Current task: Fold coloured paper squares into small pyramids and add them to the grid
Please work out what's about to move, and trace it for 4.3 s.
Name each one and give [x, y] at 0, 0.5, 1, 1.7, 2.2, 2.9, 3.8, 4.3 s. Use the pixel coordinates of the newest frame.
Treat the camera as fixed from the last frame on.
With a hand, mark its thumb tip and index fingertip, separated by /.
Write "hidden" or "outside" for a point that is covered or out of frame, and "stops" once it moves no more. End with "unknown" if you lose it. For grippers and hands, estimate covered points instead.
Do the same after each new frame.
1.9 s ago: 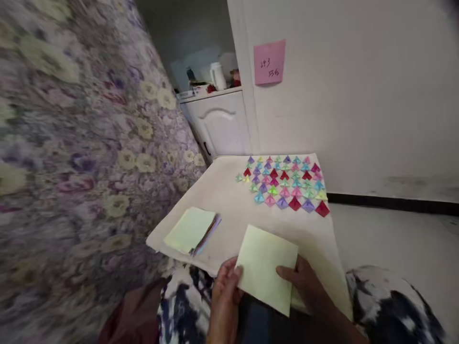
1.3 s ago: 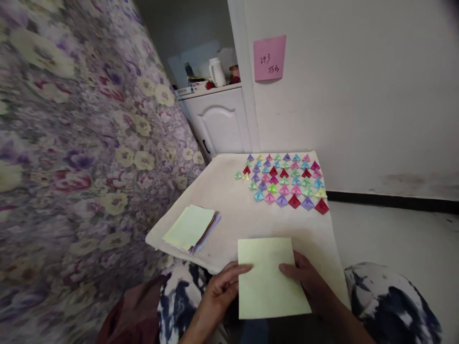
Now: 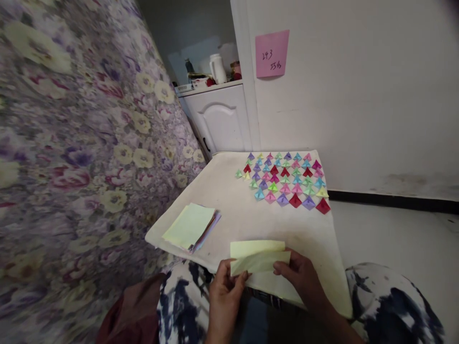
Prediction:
pale yellow origami paper: [259, 258] [263, 259] [260, 267] [253, 243] [252, 210] [248, 211] [250, 207] [256, 207]
left hand: [248, 271]/[244, 264] [251, 268]/[243, 251] [260, 267]/[259, 258] [255, 243]/[260, 242] [258, 210]/[259, 214] [255, 211]/[256, 217] [253, 211]/[259, 219] [261, 212]/[264, 220]
right hand: [274, 264]/[271, 256] [281, 260]/[285, 234] [275, 266]/[276, 244] [269, 239]/[268, 227] [271, 208]/[272, 201] [271, 223]/[265, 211] [264, 216]/[266, 218] [269, 215]/[273, 217]

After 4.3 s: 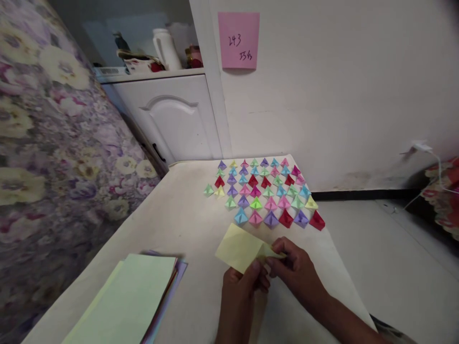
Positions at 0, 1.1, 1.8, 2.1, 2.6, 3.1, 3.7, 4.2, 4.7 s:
pale yellow origami paper: [247, 249] [253, 251] [255, 253] [259, 257] [259, 262] [262, 272] [263, 271] [265, 271] [266, 275]
left hand: [259, 259]/[265, 272] [266, 266]/[265, 286] [255, 262]/[260, 262] [261, 266]/[264, 271] [246, 255]/[253, 259] [251, 260]/[249, 259] [262, 267]/[265, 265] [263, 266]/[264, 269] [258, 260]/[259, 270]
right hand: [269, 259]/[276, 262] [267, 263]/[273, 268] [267, 262]/[274, 268] [267, 264]/[269, 267] [266, 268]/[268, 269] [265, 280]/[266, 277] [269, 275]/[283, 277] [269, 272]/[270, 271] [271, 275]/[277, 277]

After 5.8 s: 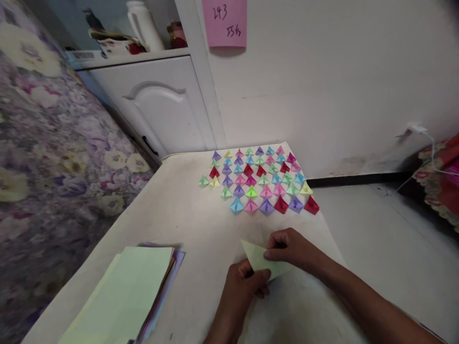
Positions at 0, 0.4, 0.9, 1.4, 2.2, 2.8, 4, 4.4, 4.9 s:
pale yellow origami paper: [263, 261] [267, 251] [264, 264] [255, 256] [253, 252] [253, 252] [254, 252] [250, 252] [252, 259]
left hand: [270, 270]/[270, 274] [270, 268]/[270, 282] [272, 270]/[274, 267] [270, 266]/[270, 266] [263, 258]/[259, 252] [262, 257]/[261, 252] [261, 257]/[260, 249] [259, 257]/[259, 252] [263, 264]/[263, 259]
right hand: [266, 257]/[273, 258] [270, 245]/[278, 246] [268, 260]/[273, 259] [269, 253]/[269, 248] [273, 250]/[266, 249] [272, 252]/[264, 250] [271, 254]/[268, 255] [270, 254]/[262, 257] [272, 252]/[263, 257]

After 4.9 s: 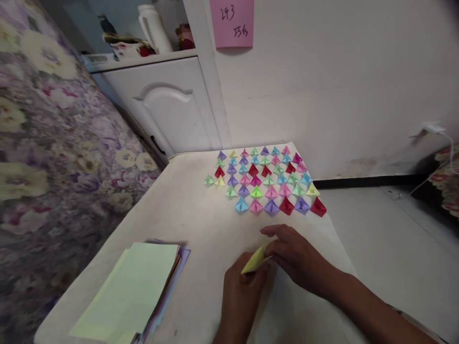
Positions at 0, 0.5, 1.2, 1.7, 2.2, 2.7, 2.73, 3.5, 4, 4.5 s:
pale yellow origami paper: [257, 259] [255, 282] [260, 283] [255, 265] [259, 244] [264, 249] [264, 249] [262, 246] [261, 243] [266, 243]
left hand: [268, 264]/[268, 260] [254, 260]/[271, 274] [256, 278]/[259, 284] [249, 267]/[245, 266] [248, 246]/[250, 245] [264, 251]/[260, 257] [262, 249]/[260, 258] [268, 252]/[271, 250] [269, 248]/[267, 236] [275, 250]/[274, 241]
right hand: [277, 253]/[268, 257] [276, 267]/[267, 275] [280, 286]/[273, 294] [278, 270]/[273, 275] [277, 253]/[274, 254] [269, 252]/[266, 230] [269, 252]/[266, 230] [274, 242]/[272, 228] [279, 242]/[275, 228] [283, 244]/[277, 231]

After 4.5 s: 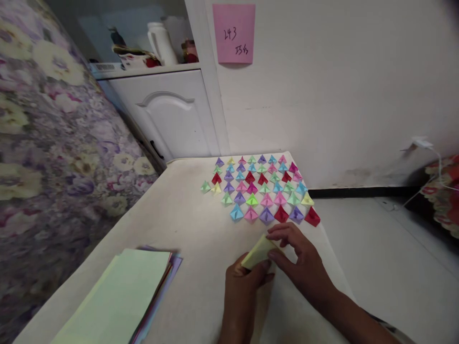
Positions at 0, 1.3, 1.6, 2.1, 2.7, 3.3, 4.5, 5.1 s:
pale yellow origami paper: [260, 252] [254, 252] [256, 252] [260, 254] [259, 254] [256, 253] [249, 251] [257, 256]
left hand: [268, 260]/[268, 251] [262, 258]/[260, 244] [262, 259]/[262, 246] [266, 262]/[269, 253] [265, 260]/[266, 251] [263, 259]/[263, 248] [250, 254]/[256, 244] [258, 258]/[261, 253]
right hand: [276, 253]/[270, 241] [270, 257]/[265, 260] [270, 257]/[265, 256] [272, 254]/[266, 239] [272, 253]/[269, 247] [273, 259]/[269, 251] [271, 271]/[255, 275] [263, 254]/[267, 261]

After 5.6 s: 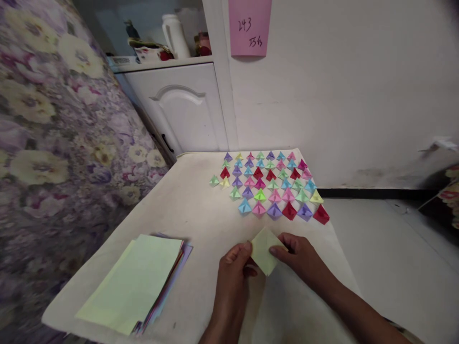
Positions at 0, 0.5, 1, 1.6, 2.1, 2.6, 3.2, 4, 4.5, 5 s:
pale yellow origami paper: [266, 249] [264, 247] [262, 248] [276, 255] [277, 259] [276, 265] [263, 257] [267, 254] [265, 250] [264, 248]
left hand: [251, 243]/[257, 254] [267, 252]/[269, 247] [263, 251]/[266, 244] [278, 260]/[277, 244] [278, 260]/[272, 253] [277, 261]/[268, 251] [265, 251]/[257, 253] [266, 250]/[264, 248] [270, 254]/[269, 255] [269, 252]/[268, 256]
right hand: [272, 249]/[275, 254] [272, 249]/[275, 255] [277, 261]/[287, 261] [276, 245]/[274, 252] [276, 250]/[278, 254] [272, 255]/[265, 251] [269, 252]/[271, 253] [270, 248]/[279, 256] [272, 247]/[278, 253] [278, 249]/[273, 241]

